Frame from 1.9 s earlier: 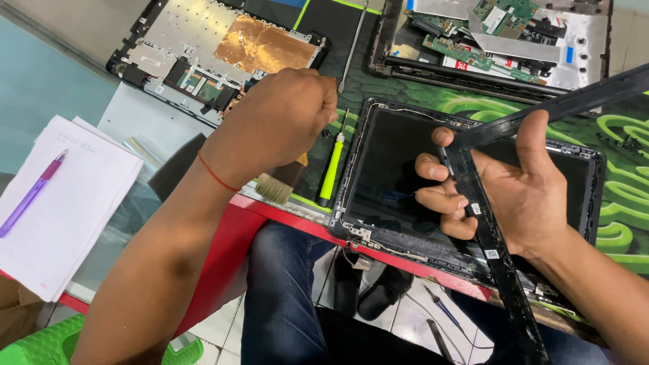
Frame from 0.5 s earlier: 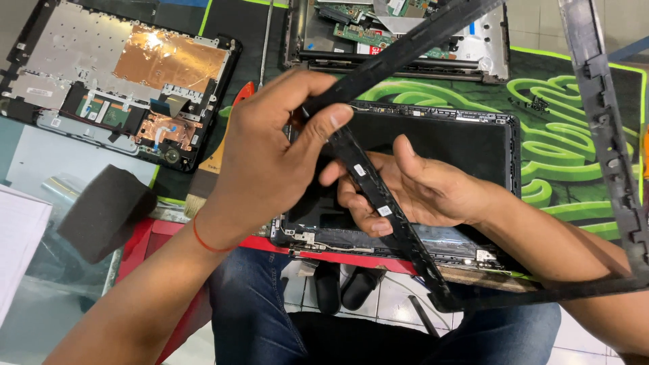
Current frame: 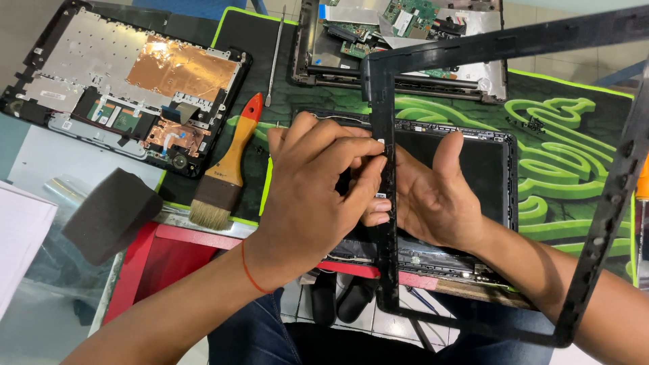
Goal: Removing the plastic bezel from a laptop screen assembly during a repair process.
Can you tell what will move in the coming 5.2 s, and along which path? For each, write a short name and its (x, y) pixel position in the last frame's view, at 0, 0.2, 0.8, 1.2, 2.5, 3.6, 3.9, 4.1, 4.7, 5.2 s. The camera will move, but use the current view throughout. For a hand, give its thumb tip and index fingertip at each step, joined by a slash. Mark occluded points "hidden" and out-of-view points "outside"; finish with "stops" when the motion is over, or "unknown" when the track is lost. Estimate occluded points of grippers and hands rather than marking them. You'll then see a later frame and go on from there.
black plastic laptop screen bezel: (386, 182) (381, 188) (379, 194) (381, 194) (384, 181) (392, 180) (399, 176) (395, 165) (384, 160) (385, 178)
left hand: (381, 160)/(381, 154) (383, 165)/(380, 164) (374, 175)/(371, 182) (375, 178)/(374, 188) (376, 184)/(372, 192) (386, 190)/(380, 202) (392, 175)/(392, 163) (393, 177)/(388, 178) (386, 177)/(381, 192) (375, 177)/(375, 198)
right hand: (460, 136)/(347, 143) (454, 156)/(344, 132) (451, 171)/(339, 173) (447, 166)/(342, 180) (445, 176)/(353, 134) (415, 147)/(357, 118) (415, 148)/(359, 115) (412, 152)/(355, 115) (401, 159)/(350, 125) (401, 153)/(348, 124)

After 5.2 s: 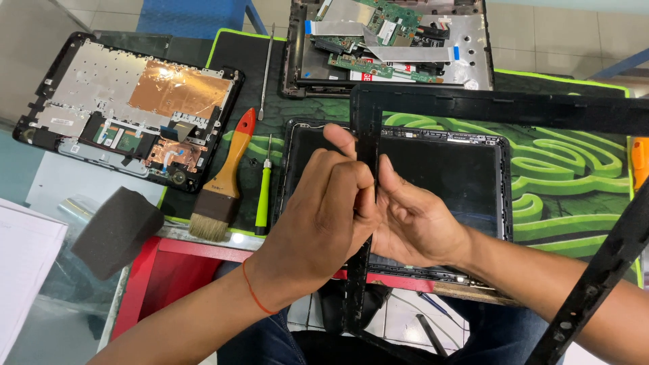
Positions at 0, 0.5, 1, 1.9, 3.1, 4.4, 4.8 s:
black plastic laptop screen bezel: (369, 182) (373, 200) (375, 207) (380, 209) (378, 209) (384, 199) (384, 201)
left hand: (359, 183)/(358, 203) (372, 175)/(372, 170) (367, 174)/(366, 188) (371, 184)/(371, 180) (349, 180)/(359, 200) (376, 190)/(378, 168) (378, 191)/(380, 179)
right hand: (383, 158)/(334, 132) (388, 152)/(341, 185) (381, 157)/(359, 216) (384, 148)/(370, 209) (378, 158)/(362, 205) (388, 147)/(334, 151) (397, 144)/(332, 132)

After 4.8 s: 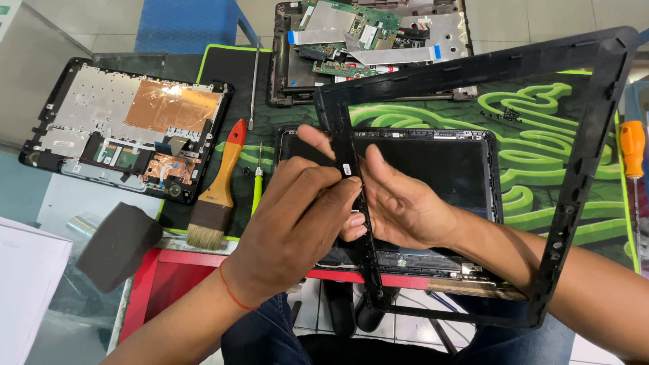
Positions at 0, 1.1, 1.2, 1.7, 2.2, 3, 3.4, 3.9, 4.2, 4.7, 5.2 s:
black plastic laptop screen bezel: (360, 205) (382, 169) (376, 172) (362, 173) (367, 169) (367, 173) (365, 174) (361, 182) (352, 192) (348, 208) (347, 209)
left hand: (349, 196)/(351, 185) (361, 226)/(366, 211) (348, 202)/(355, 184) (241, 150)/(213, 169) (243, 156)/(230, 158) (255, 163)/(228, 175) (220, 151)/(242, 160) (241, 170)/(231, 176) (271, 152)/(273, 148) (338, 195)/(342, 188) (340, 191)/(331, 209)
right hand: (369, 149)/(311, 140) (396, 105)/(343, 79) (395, 113)/(340, 85) (376, 119)/(329, 92) (383, 118)/(338, 93) (382, 121)/(334, 95) (381, 125)/(335, 97) (382, 126)/(322, 109) (376, 138)/(310, 126) (367, 154)/(308, 143) (364, 171)/(310, 177)

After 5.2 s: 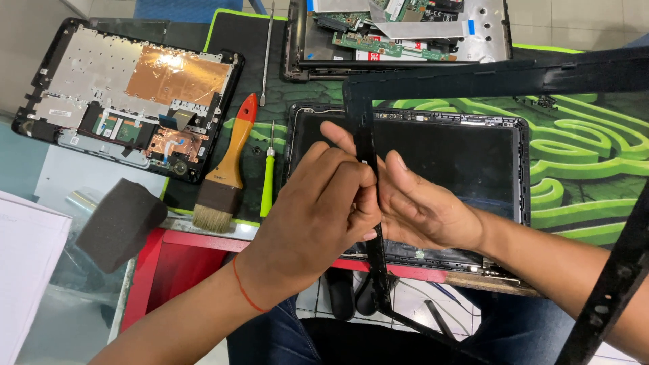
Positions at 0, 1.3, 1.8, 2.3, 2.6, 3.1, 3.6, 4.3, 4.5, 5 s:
black plastic laptop screen bezel: (373, 198) (374, 207) (352, 213) (380, 223) (377, 218) stops
left hand: (369, 177)/(358, 198) (362, 176)/(348, 184) (336, 172)/(320, 197) (369, 219)/(382, 215) (366, 222)/(355, 248) (365, 220)/(343, 249) (364, 218)/(352, 247) (366, 219)/(352, 245) (366, 223)/(344, 253) (366, 223)/(346, 252)
right hand: (393, 157)/(330, 161) (400, 148)/(330, 131) (522, 38)/(500, 63) (391, 220)/(389, 221) (385, 218)/(385, 207) (383, 210)/(381, 206) stops

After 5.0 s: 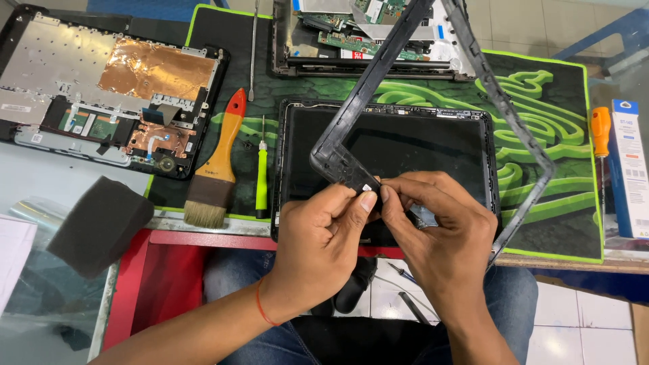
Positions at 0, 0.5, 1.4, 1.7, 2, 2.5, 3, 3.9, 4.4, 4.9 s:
black plastic laptop screen bezel: (378, 197) (378, 197) (376, 195) (377, 196) (374, 196) (372, 198) (371, 199) (375, 207) (375, 211) (381, 207)
left hand: (371, 201)/(353, 230) (371, 201)/(349, 234) (371, 199)/(345, 232) (371, 198)/(344, 232) (368, 196)/(342, 232) (367, 201)/(339, 236) (366, 197)/(336, 234) (363, 195)/(335, 230) (359, 191)/(342, 223) (369, 199)/(359, 225)
right hand: (381, 189)/(379, 184) (383, 186)/(381, 189) (381, 184)/(384, 194) (387, 185)/(391, 197) (383, 187)/(387, 190) (376, 189)/(383, 197) (386, 192)/(387, 195) (389, 201)/(389, 188) (432, 210)/(413, 221) (394, 194)/(398, 194)

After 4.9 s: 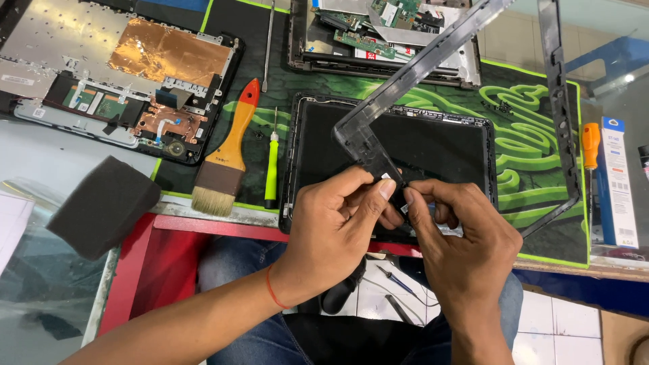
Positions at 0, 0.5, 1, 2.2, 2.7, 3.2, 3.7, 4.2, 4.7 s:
left hand: (393, 190)/(379, 215) (394, 199)/(370, 228) (393, 198)/(362, 227) (402, 191)/(382, 214) (391, 190)/(360, 220) (398, 189)/(382, 211) (401, 192)/(378, 212) (389, 182)/(372, 206) (383, 176)/(369, 198)
right hand: (410, 189)/(414, 189) (413, 184)/(411, 196) (407, 194)/(411, 198) (425, 201)/(425, 193) (413, 188)/(416, 195) (415, 193)/(419, 194) (436, 208)/(416, 190) (408, 181)/(409, 184) (411, 188)/(409, 192)

